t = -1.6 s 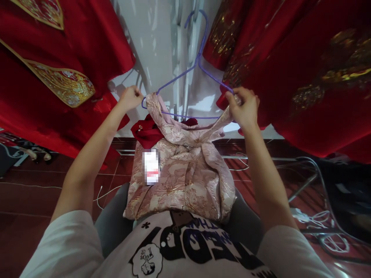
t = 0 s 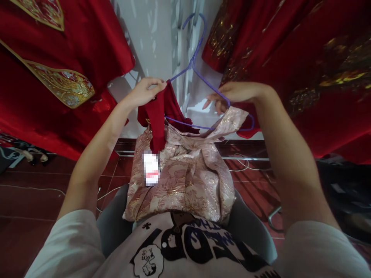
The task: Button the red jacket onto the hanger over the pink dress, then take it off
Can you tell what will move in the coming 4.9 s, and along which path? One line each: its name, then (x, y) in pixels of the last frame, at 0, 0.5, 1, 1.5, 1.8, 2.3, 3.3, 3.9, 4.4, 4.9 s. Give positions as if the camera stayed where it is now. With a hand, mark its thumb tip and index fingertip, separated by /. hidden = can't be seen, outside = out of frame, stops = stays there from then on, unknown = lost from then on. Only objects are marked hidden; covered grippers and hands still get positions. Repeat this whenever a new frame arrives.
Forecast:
red jacket: (159, 112) (160, 113) (174, 105) (190, 107) (196, 107) (195, 109) (188, 112) stops
pink brocade dress: (182, 171) (182, 172) (181, 185) stops
purple wire hanger: (191, 75) (192, 74) (195, 72) (198, 72) (199, 72) (197, 74) (195, 70) stops
left hand: (168, 82)/(158, 90) (163, 86)/(160, 93) (164, 86)/(161, 94) (168, 88)/(164, 98) (174, 93)/(165, 100) (171, 95)/(166, 102) (183, 104)/(185, 110) (183, 125)/(183, 124) (186, 123)/(185, 124) (187, 123)/(187, 126)
right hand: (202, 97)/(206, 110) (179, 113)/(177, 116) (198, 91)/(194, 76) (246, 91)/(240, 83) (259, 100)/(259, 92) (226, 113)/(238, 114) (189, 107)/(189, 113) (189, 118)/(191, 113) (188, 122)/(192, 114) (190, 123)/(190, 113)

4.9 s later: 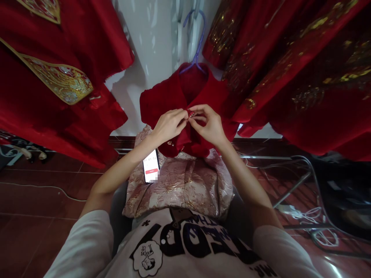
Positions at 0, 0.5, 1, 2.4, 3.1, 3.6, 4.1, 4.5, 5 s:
left hand: (186, 121)/(187, 123) (168, 124)/(173, 123) (169, 132)/(174, 128) (171, 131)/(172, 128) (170, 143)/(172, 143) (170, 148)/(172, 145) (173, 148)/(172, 144) stops
right hand: (189, 120)/(190, 110) (212, 136)/(213, 119) (211, 131)/(208, 120) (176, 128)/(177, 126) (181, 149)/(182, 145) (178, 146)/(181, 145) (176, 145)/(178, 144) (176, 145)/(178, 144) (179, 141)/(179, 140)

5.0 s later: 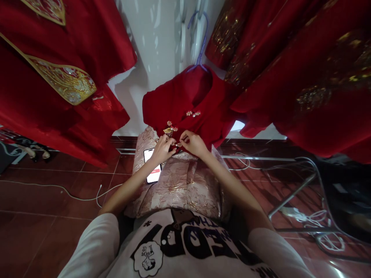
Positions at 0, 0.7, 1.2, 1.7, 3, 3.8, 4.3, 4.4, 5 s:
red jacket: (188, 110) (189, 110) (188, 110) (188, 110) (192, 110) (192, 95) (192, 91) (193, 93) (152, 132)
pink brocade dress: (182, 183) (182, 183) (182, 183) (182, 183) (182, 183) (182, 183) (185, 168) stops
left hand: (174, 148)/(175, 143) (176, 147)/(177, 150) (173, 126)/(171, 128) (174, 127)/(171, 125) (188, 105)/(189, 101) (175, 106)/(171, 111) (173, 99)/(159, 92) (171, 99)/(158, 93) unknown
right hand: (181, 141)/(181, 140) (186, 137)/(185, 135) (185, 136)/(185, 136) (185, 137)/(185, 136) (204, 117)/(202, 117) (197, 110)/(213, 104) (216, 98)/(227, 100) (216, 101)/(231, 100) (245, 101)/(237, 96)

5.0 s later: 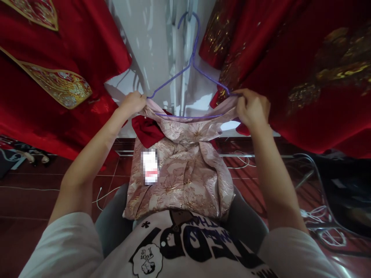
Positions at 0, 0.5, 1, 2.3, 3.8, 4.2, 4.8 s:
red jacket: (146, 131) (146, 131) (146, 131) (146, 131) (147, 133) (145, 130) (140, 123)
right hand: (239, 99)/(231, 95) (226, 124)/(224, 127) (274, 102)/(272, 96) unknown

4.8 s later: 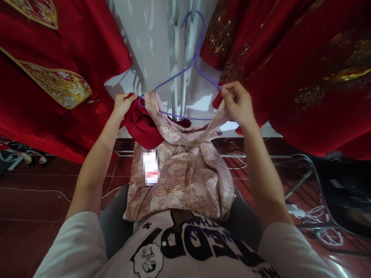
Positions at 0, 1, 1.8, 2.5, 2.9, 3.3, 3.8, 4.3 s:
red jacket: (141, 124) (157, 112) (158, 113) (177, 105) (184, 104) (193, 105) (197, 108) (190, 104)
left hand: (139, 93)/(133, 101) (162, 81)/(159, 89) (160, 79)/(159, 86) (164, 82)/(164, 89) (165, 83)/(165, 90) (166, 81)/(166, 92) (163, 92)/(165, 97) (168, 99)/(168, 102)
right hand: (223, 88)/(219, 90) (207, 107)/(210, 104) (179, 114)/(180, 118) (220, 82)/(213, 74) (239, 80)/(238, 70) (265, 82)/(263, 67) (254, 105)/(251, 99) (201, 119)/(205, 111)

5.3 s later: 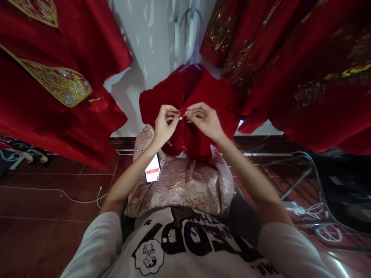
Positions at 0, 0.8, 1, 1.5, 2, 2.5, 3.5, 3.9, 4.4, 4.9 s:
left hand: (177, 115)/(175, 111) (184, 120)/(182, 120) (185, 119)/(182, 120) (183, 120)/(184, 120) (183, 120)/(182, 124) (183, 126)/(186, 118) (170, 131)/(174, 125) (170, 131)/(175, 125) (171, 130)/(171, 125) (169, 129)/(171, 126)
right hand: (184, 115)/(188, 111) (187, 116)/(190, 112) (187, 116)/(191, 112) (186, 120)/(192, 112) (185, 120)/(191, 113) (184, 130)/(190, 104) (193, 132)/(193, 122) (179, 129)/(180, 120) (174, 127)/(177, 119) (173, 126)/(175, 120)

